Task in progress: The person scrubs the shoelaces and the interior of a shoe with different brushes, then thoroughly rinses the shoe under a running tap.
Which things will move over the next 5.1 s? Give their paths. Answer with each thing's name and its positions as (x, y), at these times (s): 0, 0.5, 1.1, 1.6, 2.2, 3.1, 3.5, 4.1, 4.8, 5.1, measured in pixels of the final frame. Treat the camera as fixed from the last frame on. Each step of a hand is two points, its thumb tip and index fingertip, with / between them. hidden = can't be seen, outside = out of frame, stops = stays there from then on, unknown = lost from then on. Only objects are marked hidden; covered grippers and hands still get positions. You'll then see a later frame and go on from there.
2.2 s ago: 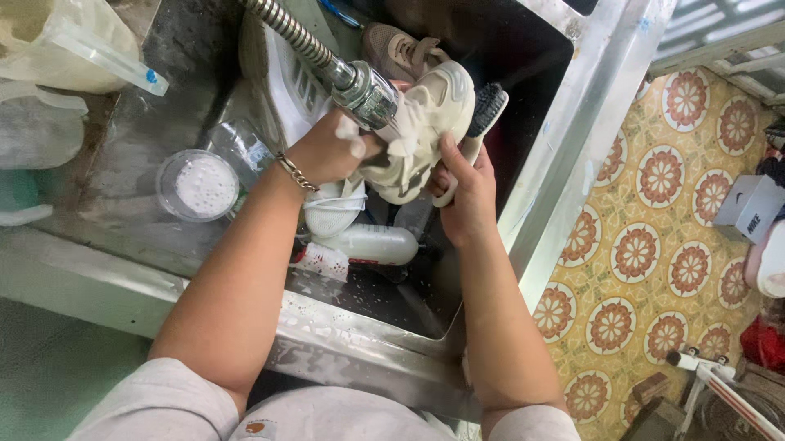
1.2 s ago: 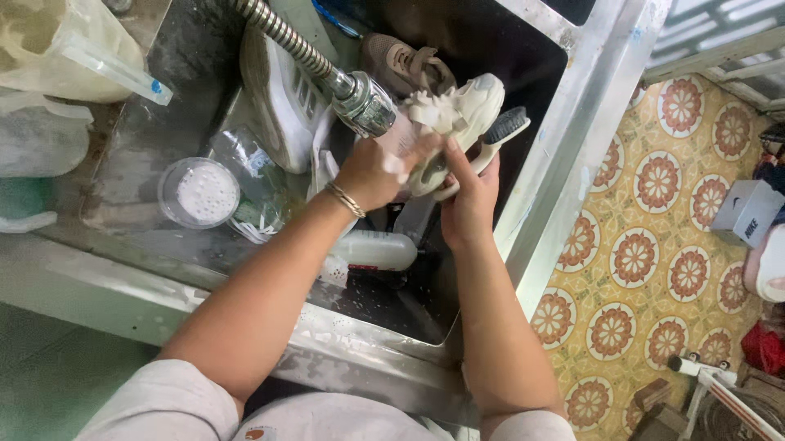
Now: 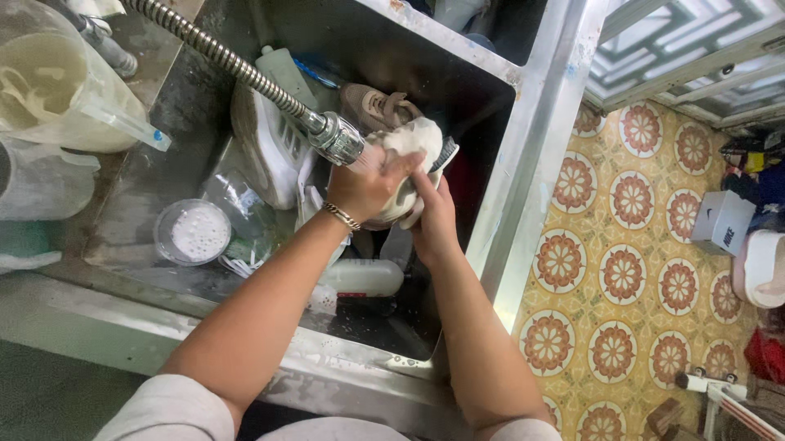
cream lace-up sneaker: (408, 162) (398, 180) (392, 184) (417, 149) (396, 168) (378, 157) (378, 160) (381, 156) (378, 174) (376, 166)
white scrub brush with dark bristles: (438, 169) (426, 168) (421, 167) (444, 162) (439, 168) (429, 179) (426, 180) (430, 179) (409, 184) (414, 182)
left hand: (422, 151)/(403, 165) (415, 150)/(395, 167) (419, 151)/(388, 176) (399, 162)/(384, 165) (379, 143)/(370, 140) (361, 138)/(356, 123) (351, 136)/(346, 115) (346, 135)/(335, 115) (360, 138)/(354, 120) (362, 147)/(358, 130)
right hand: (416, 167)/(418, 167) (406, 168)/(406, 165) (407, 167)/(391, 171) (409, 175)/(441, 164) (423, 179)/(401, 179) (408, 179)/(406, 171) (406, 183)/(405, 174) (399, 184)/(403, 172) (391, 202)/(380, 196) (397, 182)/(388, 176)

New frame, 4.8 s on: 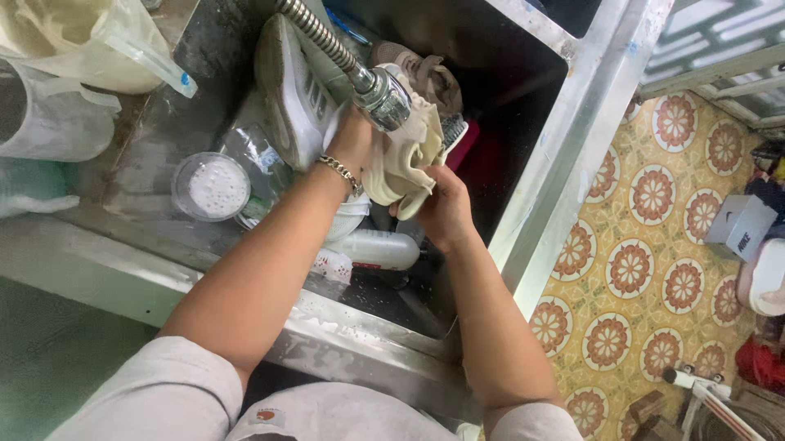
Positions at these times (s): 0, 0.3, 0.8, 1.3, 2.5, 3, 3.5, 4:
cream lace-up sneaker: (406, 141) (405, 132) (402, 136) (425, 122) (424, 139) (434, 155) (430, 162) (622, 168)
white scrub brush with dark bristles: (439, 154) (446, 153) (460, 150) (490, 154) (487, 147) (500, 166) (503, 206) (626, 227)
left hand: (391, 100)/(385, 79) (391, 110)/(388, 90) (388, 116)/(389, 98) (405, 121)/(409, 105) (379, 130)/(379, 127) (388, 139)/(383, 138) (400, 142)/(389, 140) (344, 176)/(338, 150)
right hand: (419, 172)/(406, 165) (428, 151)/(417, 144) (435, 144)/(434, 145) (417, 160)/(461, 154) (444, 146)/(457, 126) (521, 151)/(476, 133) (441, 221)/(468, 198) (609, 206)/(605, 203)

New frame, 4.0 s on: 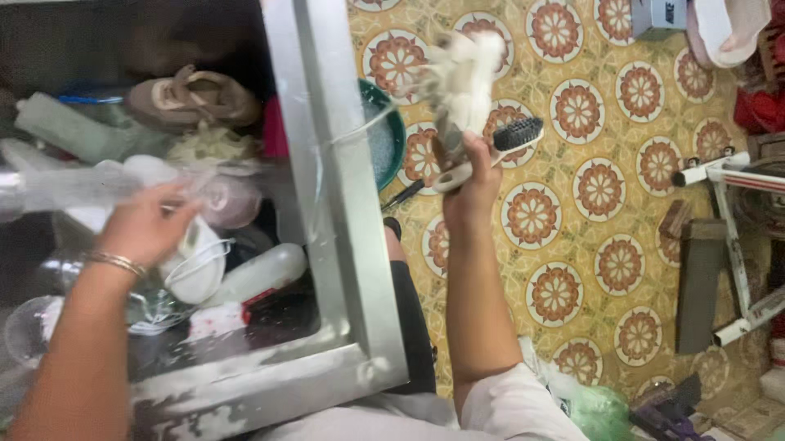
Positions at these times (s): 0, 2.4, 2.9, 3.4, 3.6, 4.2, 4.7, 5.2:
cream lace-up sneaker: (461, 92) (296, 142) (192, 270) (235, 321) (245, 302) (208, 316) (111, 339) (133, 320)
white scrub brush with dark bristles: (493, 151) (328, 110) (286, 318) (310, 278) (340, 306) (311, 285) outside outside
left hand: (199, 206)/(192, 182) (112, 44)/(138, 6) (238, 302)/(128, 244) (235, 368)/(204, 287) (207, 322)/(192, 337) (170, 354)/(187, 321) (89, 349)/(142, 342) (128, 331)/(170, 334)
right hand: (464, 137)/(467, 134) (304, 142)/(321, 132) (239, 329)/(242, 320) (267, 293)/(293, 301) (285, 301)/(319, 316) (247, 303)/(291, 316) outside outside

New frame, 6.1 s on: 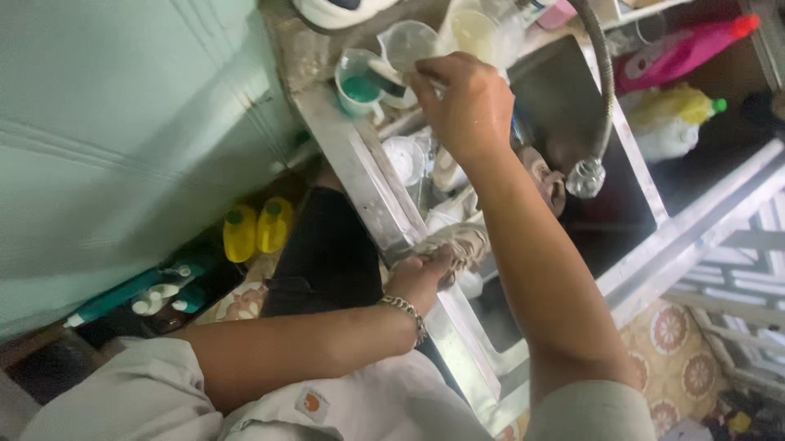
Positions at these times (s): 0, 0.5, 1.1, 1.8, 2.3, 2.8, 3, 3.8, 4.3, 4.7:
cream lace-up sneaker: (451, 250) (457, 247) (457, 249) (454, 247) (451, 249) (447, 250) (453, 249) (444, 255) (438, 284) (436, 293)
white scrub brush with dark bristles: (402, 82) (508, 267) (478, 293) (475, 285) (496, 289) (495, 269) (470, 287) (516, 273) (512, 283) (509, 283)
left hand: (452, 241)/(442, 281) (459, 258)/(453, 269) (444, 254)/(443, 258) (443, 260)/(441, 260) (445, 263)/(443, 259) (440, 264)/(434, 259) (441, 269)/(437, 259) (442, 284)/(427, 265) (455, 336)/(444, 279) (419, 269)/(427, 269)
right hand: (416, 78)/(417, 70) (513, 291)/(522, 266) (478, 302)/(488, 297) (477, 290)/(487, 291) (498, 292)/(502, 295) (499, 275)/(508, 278) (473, 292)/(480, 292) (520, 283)/(527, 278) (453, 281)/(445, 276) (489, 293)/(482, 294)

